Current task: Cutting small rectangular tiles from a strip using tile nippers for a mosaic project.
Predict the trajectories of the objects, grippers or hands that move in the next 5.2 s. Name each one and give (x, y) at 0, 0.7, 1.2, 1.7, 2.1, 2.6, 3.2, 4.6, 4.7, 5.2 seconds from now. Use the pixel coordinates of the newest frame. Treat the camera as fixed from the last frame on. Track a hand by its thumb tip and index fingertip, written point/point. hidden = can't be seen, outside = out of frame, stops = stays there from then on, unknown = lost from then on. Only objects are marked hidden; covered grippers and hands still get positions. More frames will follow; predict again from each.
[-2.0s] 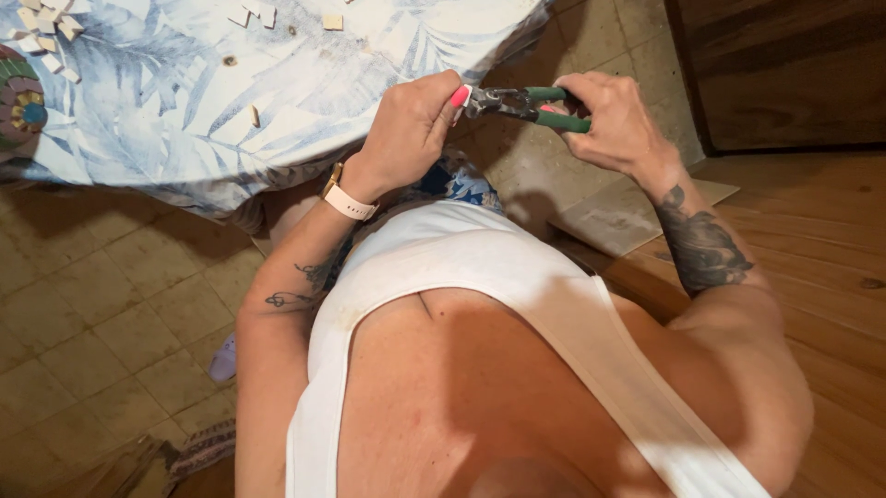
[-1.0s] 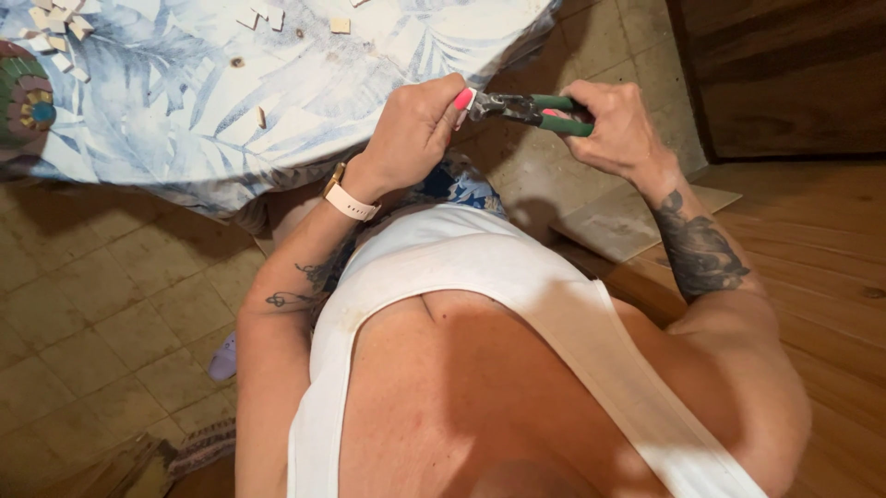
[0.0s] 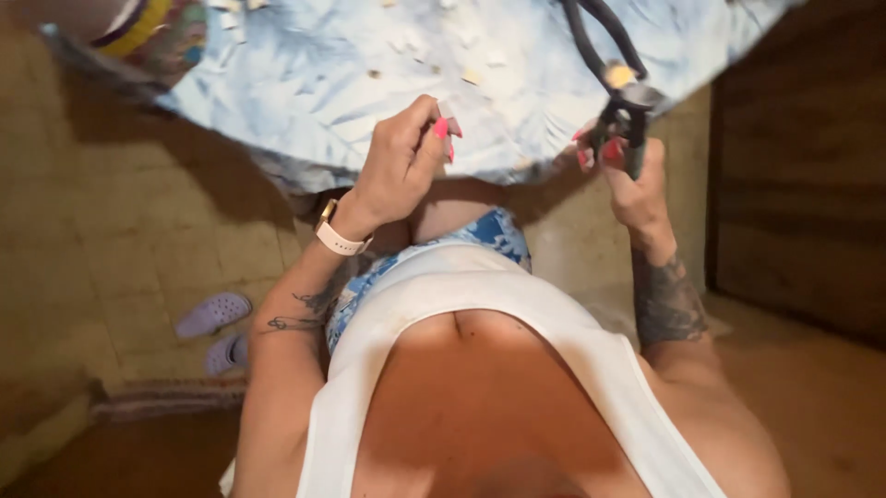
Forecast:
green-handled tile nippers: (626, 125) (538, 54) (545, 60) (535, 58) (530, 67) (571, 138) (613, 140) (629, 193) stops
small white tile piece: (446, 111) hidden hidden hidden (332, 93) stops
small white tile piece with tan edge: (376, 123) (376, 123) (376, 123) (369, 127) (393, 127) (489, 145) (535, 147) (587, 169) stops
left hand: (445, 122)/(452, 135) (327, 86)/(296, 112) (280, 87)/(254, 97) (344, 113)/(345, 97) (369, 122)/(372, 105) (477, 131)/(479, 136) (543, 130)/(533, 152) (601, 159)/(577, 178) (602, 159)/(578, 180) (608, 162)/(582, 184)
right hand: (600, 143)/(589, 162) (506, 76)/(495, 73) (511, 77)/(503, 74) (506, 80)/(496, 78) (506, 90)/(494, 82) (506, 135)/(515, 117) (546, 150)/(571, 126) (659, 209)/(677, 217) (659, 208)/(679, 218) (658, 207)/(679, 225)

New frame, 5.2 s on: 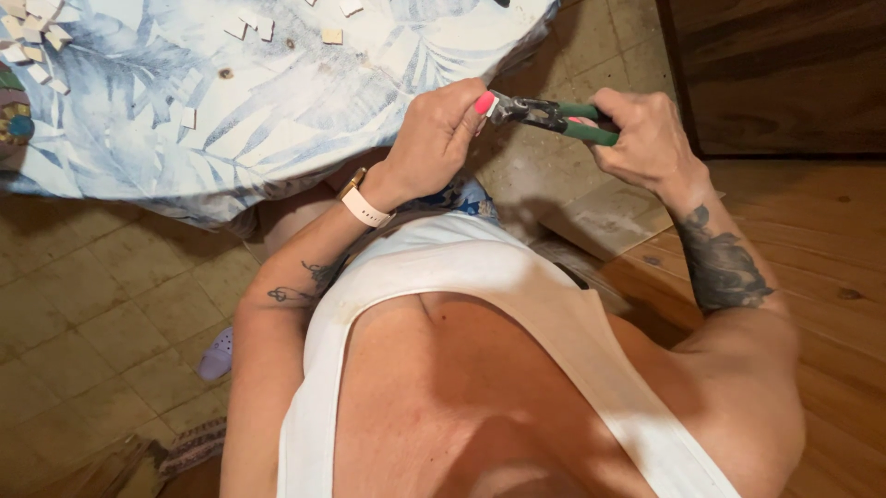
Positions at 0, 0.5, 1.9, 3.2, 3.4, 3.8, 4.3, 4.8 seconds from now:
right hand: (578, 118)/(606, 128) (579, 124)/(584, 118) (574, 119)/(582, 120) (580, 123)/(591, 126) (583, 122)/(581, 119) (571, 120)/(572, 109) (574, 121)/(582, 123) (575, 124)/(586, 128)

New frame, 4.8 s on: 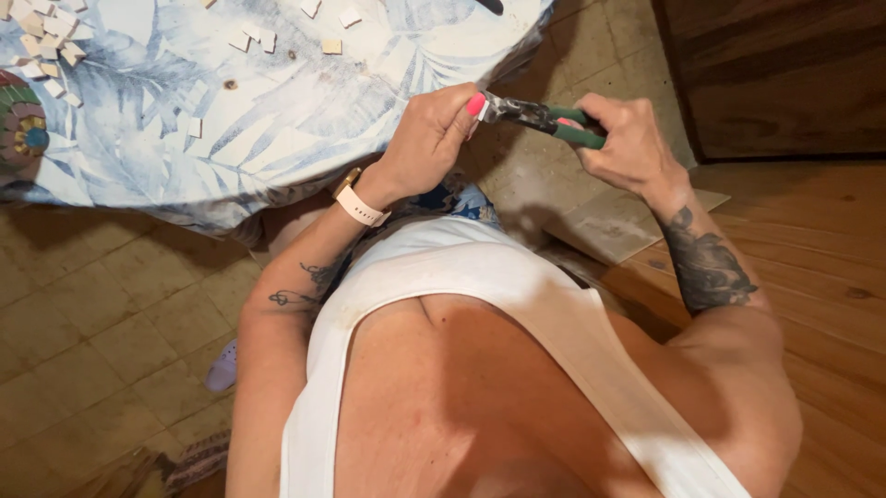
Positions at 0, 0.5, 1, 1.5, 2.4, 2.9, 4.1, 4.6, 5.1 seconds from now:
green-handled tile nippers: (541, 118) (546, 94) (480, 103) (498, 87) (505, 107) (517, 119) (539, 85) (537, 97) (537, 101)
small white tile piece with tan edge: (483, 107) (479, 95) (461, 104) (442, 113) (450, 120) (455, 130) (470, 84) (475, 88) (477, 94)
left hand: (476, 100)/(467, 133) (471, 89)/(471, 128) (440, 100)/(459, 105) (421, 104)/(447, 140) (437, 114)/(461, 137) (460, 137)/(467, 154) (461, 76)/(454, 108) (468, 81)/(456, 105) (469, 87)/(459, 110)
right hand: (570, 127)/(580, 131) (563, 120)/(563, 115) (478, 98)/(469, 72) (446, 122)/(458, 114) (454, 117)/(466, 98) (455, 139)/(473, 110) (572, 107)/(564, 99) (576, 109)/(568, 103) (567, 111)/(580, 112)

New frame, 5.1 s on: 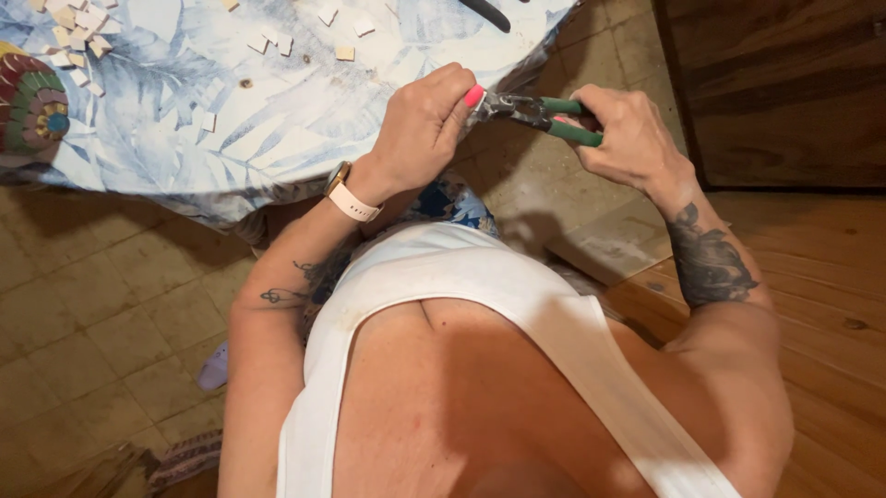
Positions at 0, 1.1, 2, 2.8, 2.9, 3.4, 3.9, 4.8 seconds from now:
small white tile piece with tan edge: (480, 98) (489, 107) (487, 107) (481, 110) (482, 110) (482, 110) (482, 114) (478, 117)
left hand: (473, 91)/(463, 113) (481, 100)/(471, 120) (481, 100)/(469, 119) (476, 103)/(465, 124) stops
right hand: (568, 123)/(581, 124) (574, 132)/(579, 129) (570, 129)/(579, 135) (569, 132)/(570, 130) (569, 133)/(569, 128) (570, 135)/(570, 133) (566, 130)/(566, 131) (554, 132)/(569, 139)

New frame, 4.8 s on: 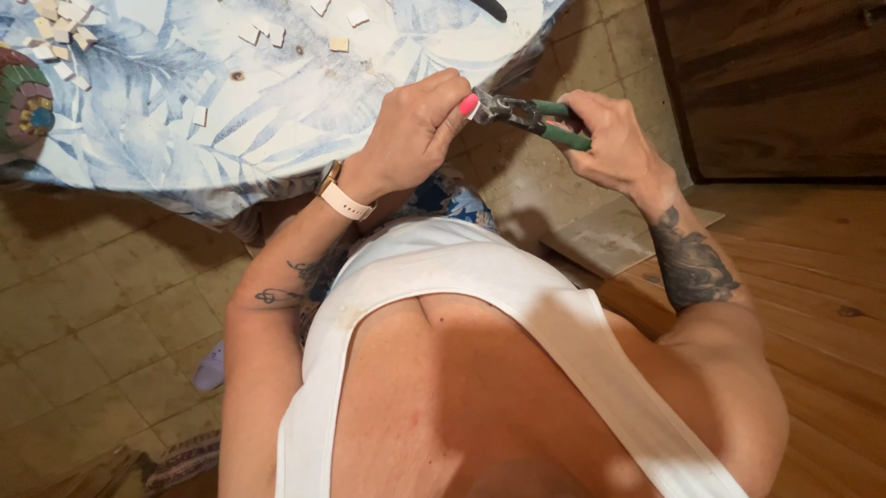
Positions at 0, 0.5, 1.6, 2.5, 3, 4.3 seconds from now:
green-handled tile nippers: (529, 116) (528, 123) (533, 92) outside outside (356, 15)
small white tile piece with tan edge: (475, 108) (476, 112) hidden hidden hidden (177, 130)
left hand: (470, 99)/(454, 120) (471, 103)/(462, 121) (448, 106)/(437, 119) (155, 157)/(133, 180) (133, 118)/(104, 105) (286, 82)/(294, 73)
right hand: (551, 123)/(566, 130) (557, 134)/(566, 138) (543, 119)/(548, 124) (346, 61)/(343, 53) (341, 51)/(352, 54) (330, 83)/(334, 76)

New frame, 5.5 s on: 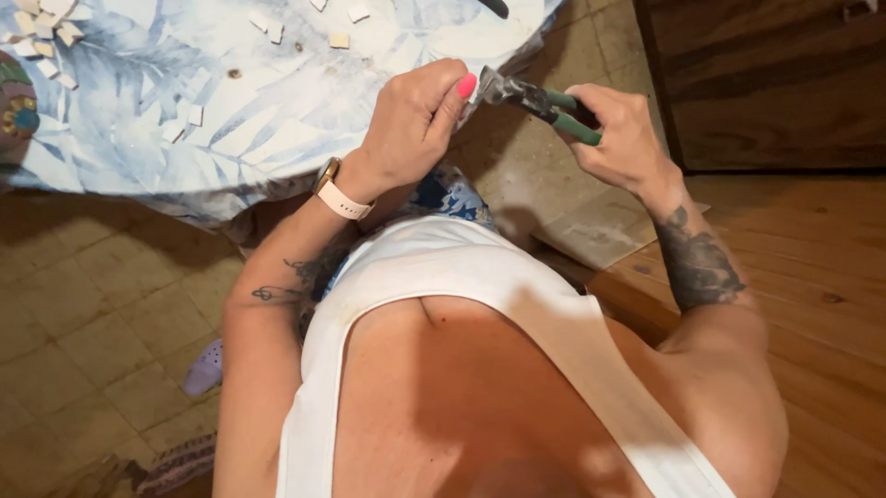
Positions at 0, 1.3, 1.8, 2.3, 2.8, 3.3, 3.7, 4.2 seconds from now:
green-handled tile nippers: (537, 102) (564, 117) (563, 117) (559, 119) (562, 116) (560, 115) (559, 119) (585, 86)
small white square tile: (475, 91) (515, 98) (515, 97) (511, 99) (511, 103) (508, 102) (510, 105) (510, 92)
left hand: (466, 81)/(453, 114) (513, 89)/(494, 117) (513, 89)/(492, 115) (507, 90)/(490, 119) (509, 93)/(488, 121) (506, 92)/(485, 125) (507, 95)/(489, 126) (507, 84)/(509, 124)
right hand: (564, 121)/(562, 114) (590, 134)/(608, 138) (594, 137)/(600, 135) (592, 140)/(600, 139) (597, 140)/(595, 134) (592, 139)/(597, 136) (589, 137)/(600, 141) (554, 123)/(569, 112)

